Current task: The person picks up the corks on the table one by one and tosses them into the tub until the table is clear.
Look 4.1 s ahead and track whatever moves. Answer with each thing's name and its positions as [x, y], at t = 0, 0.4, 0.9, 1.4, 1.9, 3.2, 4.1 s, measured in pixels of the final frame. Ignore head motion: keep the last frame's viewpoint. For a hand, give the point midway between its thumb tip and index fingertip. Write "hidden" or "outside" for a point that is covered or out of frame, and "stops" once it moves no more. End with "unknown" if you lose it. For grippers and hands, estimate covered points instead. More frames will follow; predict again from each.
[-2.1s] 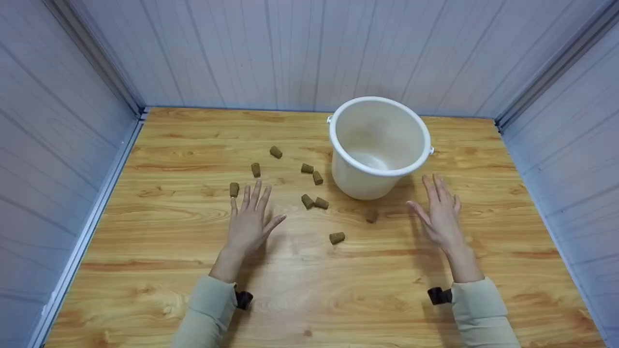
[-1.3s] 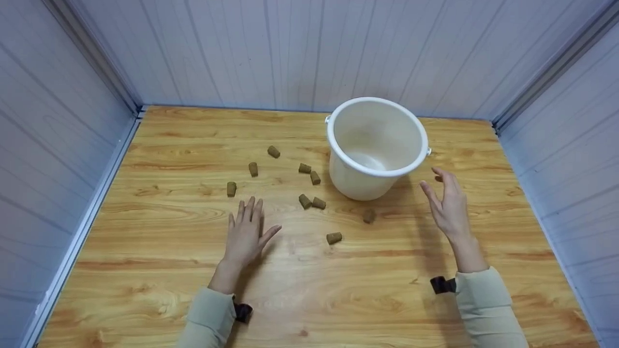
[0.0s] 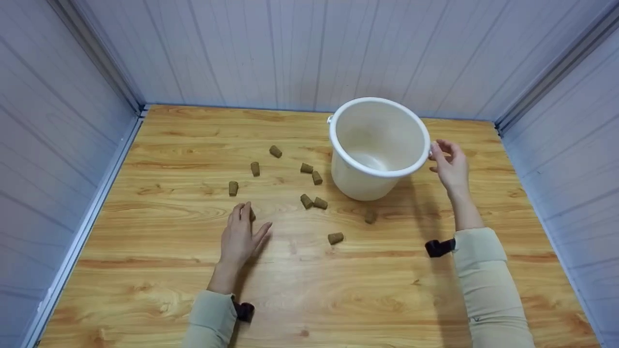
brown cork: [251, 214] [251, 214] [251, 214] [251, 214] [249, 213] [256, 204] [267, 200]
left hand: [256, 211] [254, 210] [250, 210] [248, 211] [248, 211] [255, 204] [268, 200]

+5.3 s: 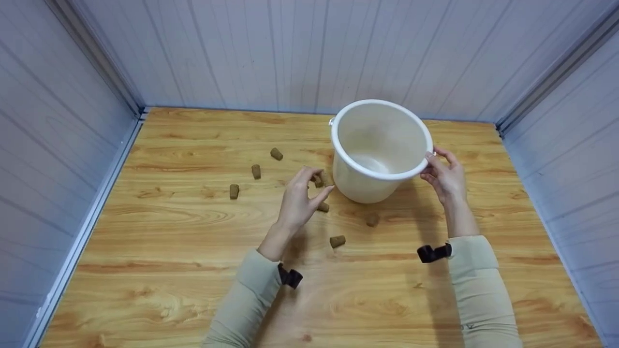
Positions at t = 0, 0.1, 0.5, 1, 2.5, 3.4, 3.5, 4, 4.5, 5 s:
brown cork: [326, 178] [331, 175] [349, 163] [367, 145] hidden hidden hidden hidden hidden hidden
left hand: [326, 177] [331, 174] [349, 162] [367, 144] [358, 134] [312, 151] [309, 152] [283, 165] [266, 173] [250, 178]

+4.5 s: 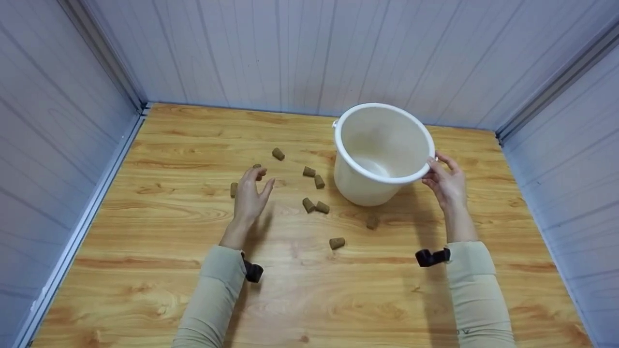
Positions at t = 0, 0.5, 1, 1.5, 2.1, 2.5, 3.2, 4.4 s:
brown cork: [234, 190] [234, 190] [234, 190] [234, 190] [235, 189] [234, 189] [235, 188] [258, 174]
left hand: [268, 173] [252, 177] [242, 181] [236, 183] [234, 184] [233, 184] [234, 184] [256, 171]

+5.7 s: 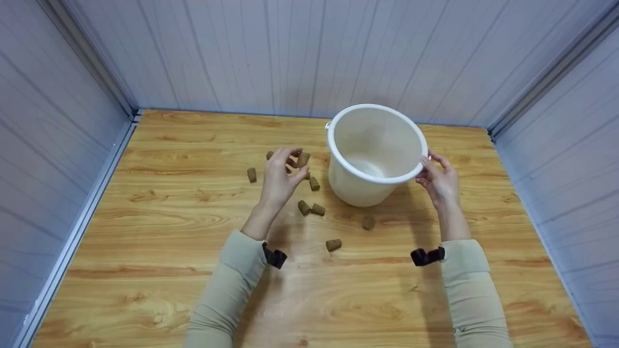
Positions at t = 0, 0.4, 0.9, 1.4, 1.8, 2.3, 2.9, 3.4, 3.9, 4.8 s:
brown cork: [303, 159] [325, 150] [351, 139] [367, 146] [356, 168] stops
left hand: [303, 156] [325, 148] [351, 137] [365, 133] [365, 131] [351, 135] [321, 148] [290, 158] [265, 167] [250, 170]

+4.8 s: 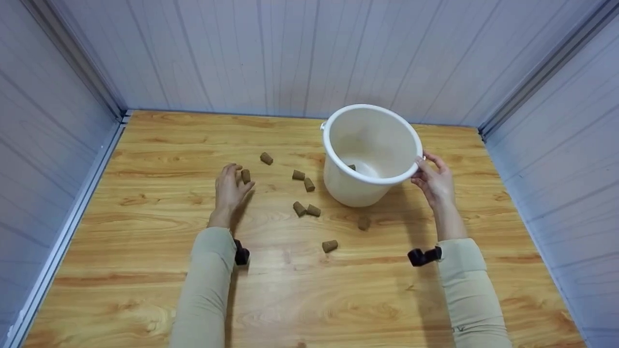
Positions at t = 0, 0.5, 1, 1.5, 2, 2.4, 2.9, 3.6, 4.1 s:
brown cork: [246, 176] [246, 176] [246, 175] [246, 176] [250, 175] [258, 176] [271, 172] [298, 165] [324, 154]
left hand: [244, 172] [244, 171] [244, 173] [244, 175] [247, 174] [256, 174] [268, 171] [294, 164] [320, 152]

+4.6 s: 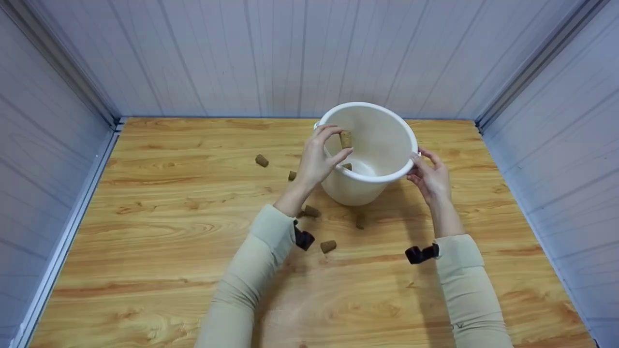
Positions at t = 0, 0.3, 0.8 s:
brown cork: [345, 139] [357, 133] hidden
left hand: [345, 138] [356, 132] [362, 128]

